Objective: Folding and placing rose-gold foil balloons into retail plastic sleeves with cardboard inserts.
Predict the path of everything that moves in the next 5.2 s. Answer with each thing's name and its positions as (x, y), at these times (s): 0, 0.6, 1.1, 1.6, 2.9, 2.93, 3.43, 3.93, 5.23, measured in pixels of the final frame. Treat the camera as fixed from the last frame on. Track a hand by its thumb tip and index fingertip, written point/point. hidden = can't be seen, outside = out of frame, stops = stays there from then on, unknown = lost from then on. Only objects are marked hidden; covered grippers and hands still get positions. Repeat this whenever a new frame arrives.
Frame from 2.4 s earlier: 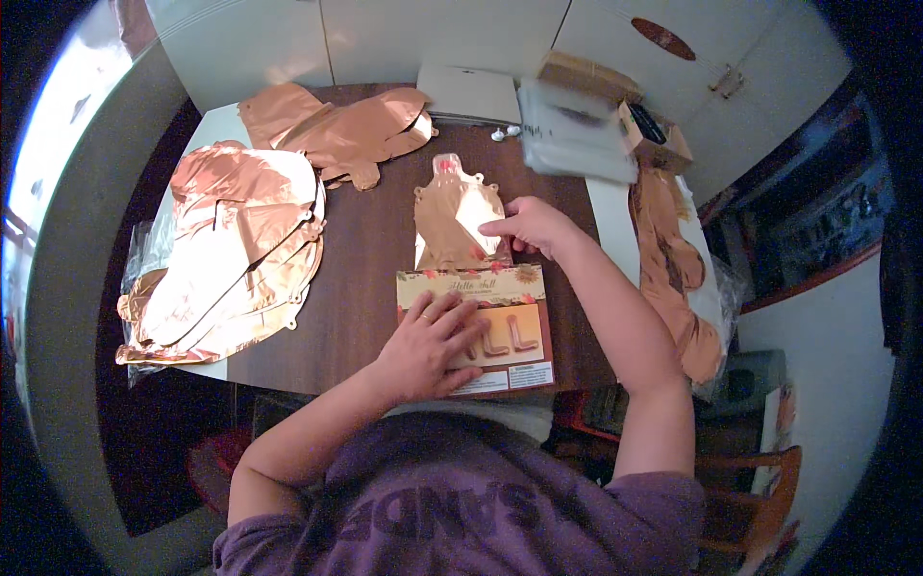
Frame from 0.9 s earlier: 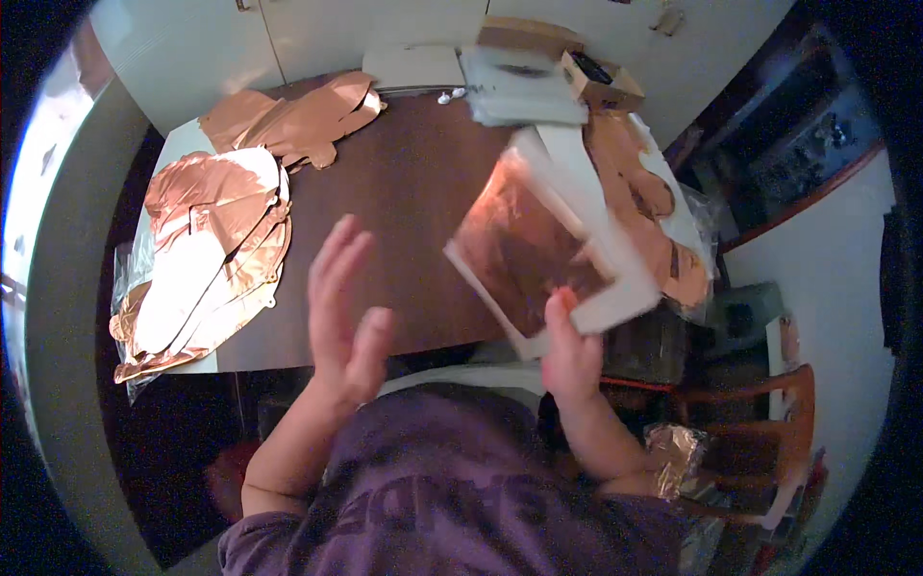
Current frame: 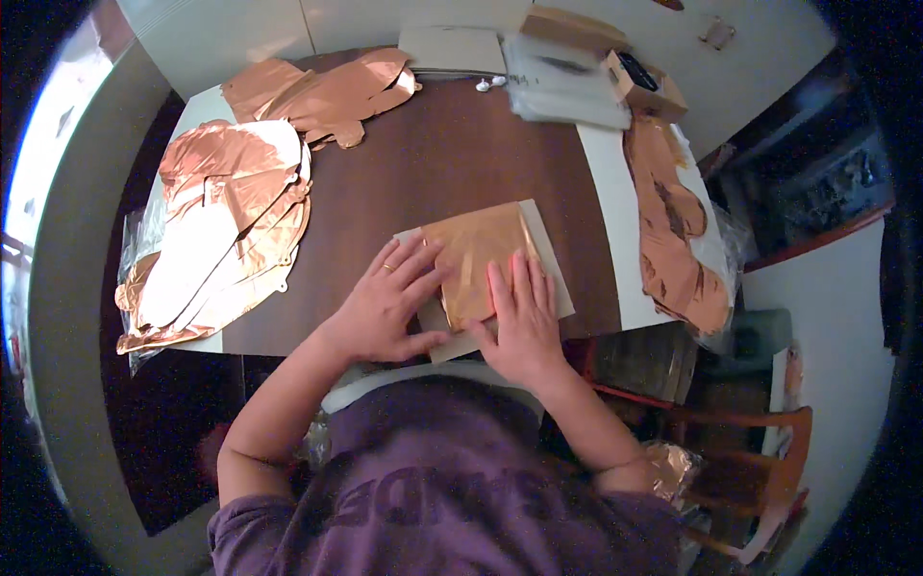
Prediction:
printed cardboard insert: (485, 281) (475, 279) (481, 276) (496, 315) (490, 315) (490, 315) (481, 302) (459, 299) (456, 301)
folded rose-gold foil balloons: (483, 268) (476, 263) (481, 262) (492, 305) (487, 303) (486, 303) (476, 290) (454, 286) (446, 288)
left hand: (443, 335)/(449, 265) (421, 323)/(431, 275) (454, 284)/(455, 226) (458, 326)/(457, 260) (465, 256)/(452, 247) (465, 257)/(449, 245) (473, 310)/(444, 252) (451, 326)/(431, 249) (432, 313)/(421, 243)
right hand: (469, 322)/(497, 259) (433, 369)/(438, 307) (436, 373)/(440, 313) (550, 366)/(555, 357) (494, 354)/(497, 343) (493, 350)/(497, 338) (480, 336)/(474, 338) (540, 297)/(550, 281) (448, 287)/(470, 233)

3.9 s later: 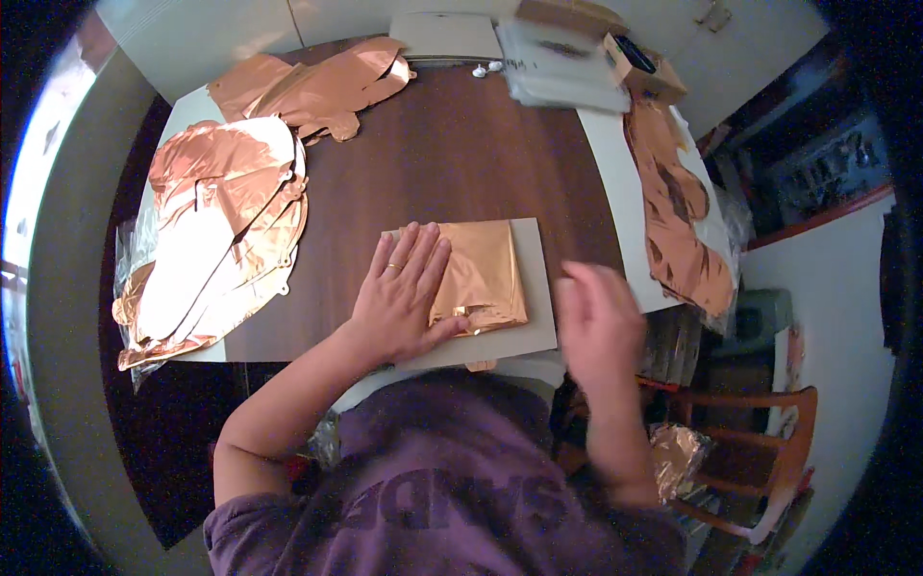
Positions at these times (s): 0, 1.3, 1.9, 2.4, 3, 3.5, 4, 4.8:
printed cardboard insert: (470, 291) (467, 294) (470, 292) (471, 289) (545, 345) (462, 289) (440, 272) (440, 272)
folded rose-gold foil balloons: (464, 278) (457, 280) (459, 278) (464, 272) (467, 290) (468, 283) (478, 293) (460, 244)
small white ribbon roll: (479, 71) (479, 71) (479, 71) (479, 71) (479, 71) (479, 71) (486, 73) (501, 308)
left hand: (463, 320)/(440, 240) (443, 306)/(429, 234) (429, 339)/(430, 285) (417, 316)/(445, 271) (417, 324)/(442, 292) (422, 317)/(443, 284) (429, 333)/(452, 290) (402, 279)/(430, 238)
right hand: (554, 287)/(564, 270) (458, 279)/(479, 223) unknown

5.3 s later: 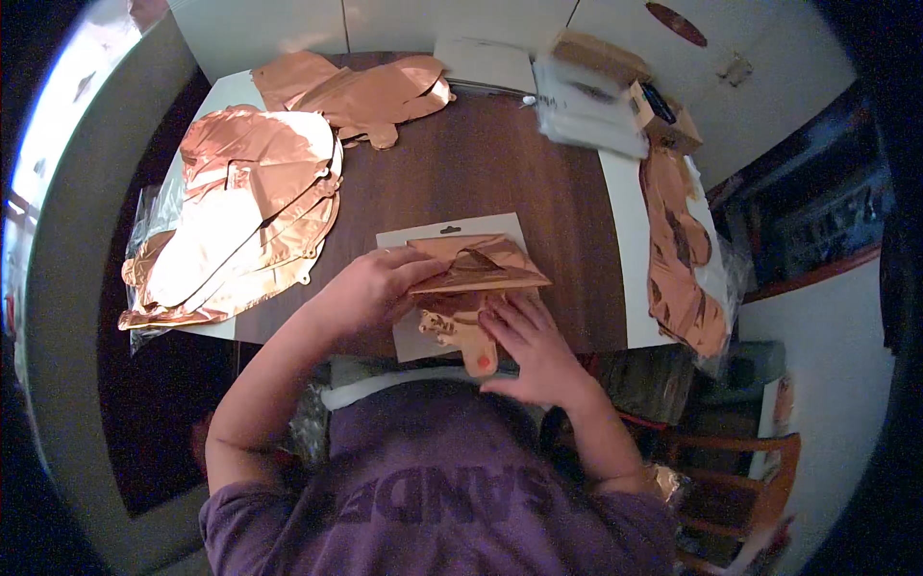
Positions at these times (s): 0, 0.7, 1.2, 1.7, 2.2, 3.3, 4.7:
printed cardboard insert: (454, 285) (462, 298) (461, 291) (469, 288) (494, 347) (567, 317) (488, 379)
folded rose-gold foil balloons: (473, 265) (476, 271) (460, 287) (466, 291) (499, 350) (565, 322) (490, 385)
clear plastic sleeve: hidden hidden hidden hidden hidden (588, 112) (470, 240)
left hand: (415, 294)/(444, 262) (430, 313)/(463, 287) (450, 342)/(452, 260) (450, 331)/(452, 240) (482, 391)/(473, 298) (572, 107)/(567, 103) (454, 265)/(452, 255)
right hand: (489, 359)/(491, 316) (525, 270)/(533, 245) (466, 284)/(480, 232) (474, 290)/(512, 236) (532, 402)/(526, 392) (583, 346)/(580, 341) (528, 392)/(523, 363)

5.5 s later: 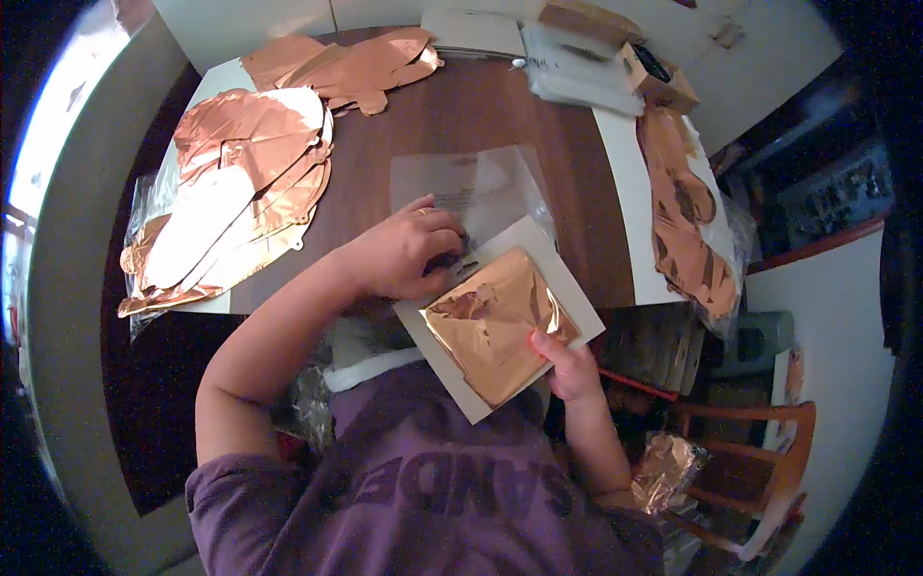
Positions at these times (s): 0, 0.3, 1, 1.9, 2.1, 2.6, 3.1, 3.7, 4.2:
printed cardboard insert: (499, 318) (502, 316) (505, 313) (511, 304) (515, 289) (521, 280) (521, 280) (527, 274) (529, 277)
folded rose-gold foil balloons: (499, 324) (502, 323) (507, 319) (513, 304) (516, 285) (523, 276) stops
clear plastic sleeve: (473, 210) (470, 208) (481, 214) (502, 202) (513, 189) (523, 183) stops
left hand: (441, 273)/(451, 255) (438, 271)/(449, 254) (436, 315)/(450, 290) (439, 312)/(462, 293) (440, 290)/(463, 274) (449, 274)/(472, 260) (450, 279)/(466, 258) (462, 285)/(473, 259) (461, 288)/(472, 261)
right hand: (535, 334)/(536, 302) (536, 335)/(537, 308) (534, 340)/(536, 317) (525, 335)/(537, 309) (525, 329)/(517, 327) (475, 300)/(513, 237) (460, 304)/(505, 233) (514, 350)/(512, 349) (493, 271)/(511, 226)

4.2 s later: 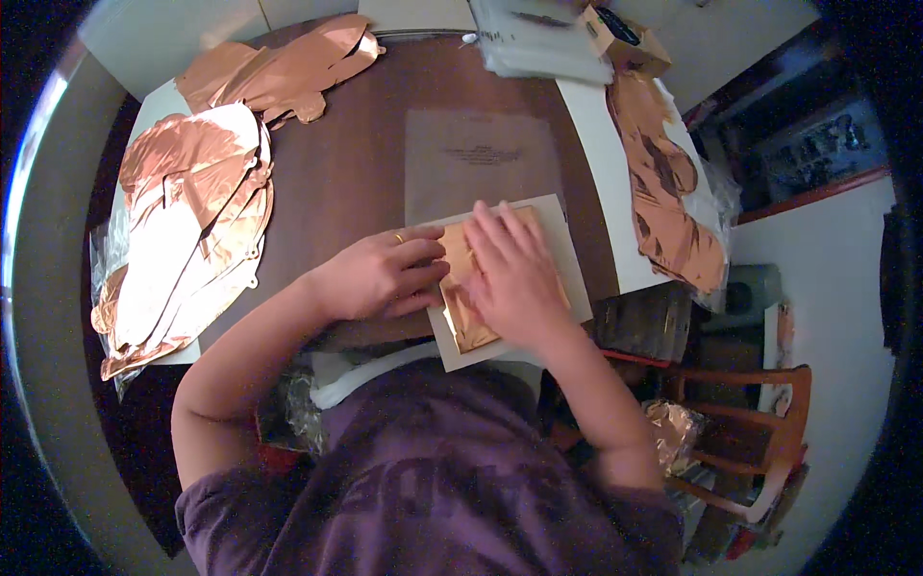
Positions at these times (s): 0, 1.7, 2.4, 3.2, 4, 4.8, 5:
printed cardboard insert: (502, 281) (511, 281) (508, 299) (469, 299) (468, 294) (465, 311) (448, 309)
folded rose-gold foil balloons: (498, 278) (508, 278) (500, 298) (463, 298) (465, 290) (463, 298) (445, 298)
clear plastic sleeve: (482, 173) (474, 179) (461, 196) (424, 221) (453, 244) (446, 278) (435, 277)
left hand: (430, 302)/(437, 271) (449, 245)/(455, 213) (428, 268)/(428, 248) (432, 288)/(441, 268) (386, 258)/(404, 236) (430, 417)/(433, 346) (404, 390)/(411, 348)
right hand: (462, 278)/(476, 226) (521, 317)/(514, 308) (532, 329)/(532, 309) (493, 331)/(486, 323) (494, 329)/(488, 320) (509, 334)/(503, 314) (496, 380)/(512, 366)

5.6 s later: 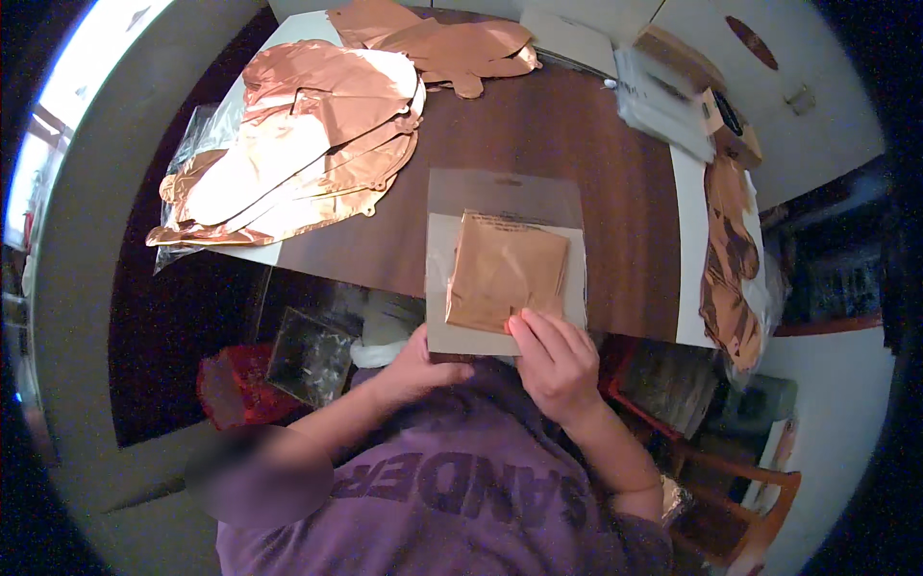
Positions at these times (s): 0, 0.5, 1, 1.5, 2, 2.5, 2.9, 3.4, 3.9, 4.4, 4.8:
printed cardboard insert: (506, 288) (498, 292) (510, 256) (521, 257) (523, 257) (523, 255) (517, 253) (525, 255) (524, 262) (533, 241) (538, 236)
folded rose-gold foil balloons: (506, 275) (499, 281) (517, 251) (528, 252) (529, 250) (527, 248) (523, 247) (529, 251) (530, 260) (538, 236) (541, 230)
clear plastic sleeve: (506, 259) (499, 264) (511, 256) (521, 257) (522, 254) (522, 252) (516, 250) (525, 254) (524, 261) (533, 241) (537, 237)
left hand: (465, 370)/(479, 329) (479, 336)/(489, 320) (502, 336)/(511, 331) (470, 347)/(472, 335) (456, 332)/(452, 315) (462, 335)/(459, 316) (462, 333)/(459, 313) (440, 335)/(425, 300) (517, 282)/(511, 200) (483, 306)/(497, 283) (487, 281)/(496, 249)
right hand: (519, 344)/(516, 319) (511, 367)/(501, 333) (521, 344)/(515, 313) (543, 338)/(542, 317) (555, 330)/(555, 311) (484, 330)/(475, 310) (489, 320)/(476, 299) (548, 339)/(563, 328) (549, 357)/(559, 351) (516, 349)/(527, 319) (499, 321)/(521, 281)

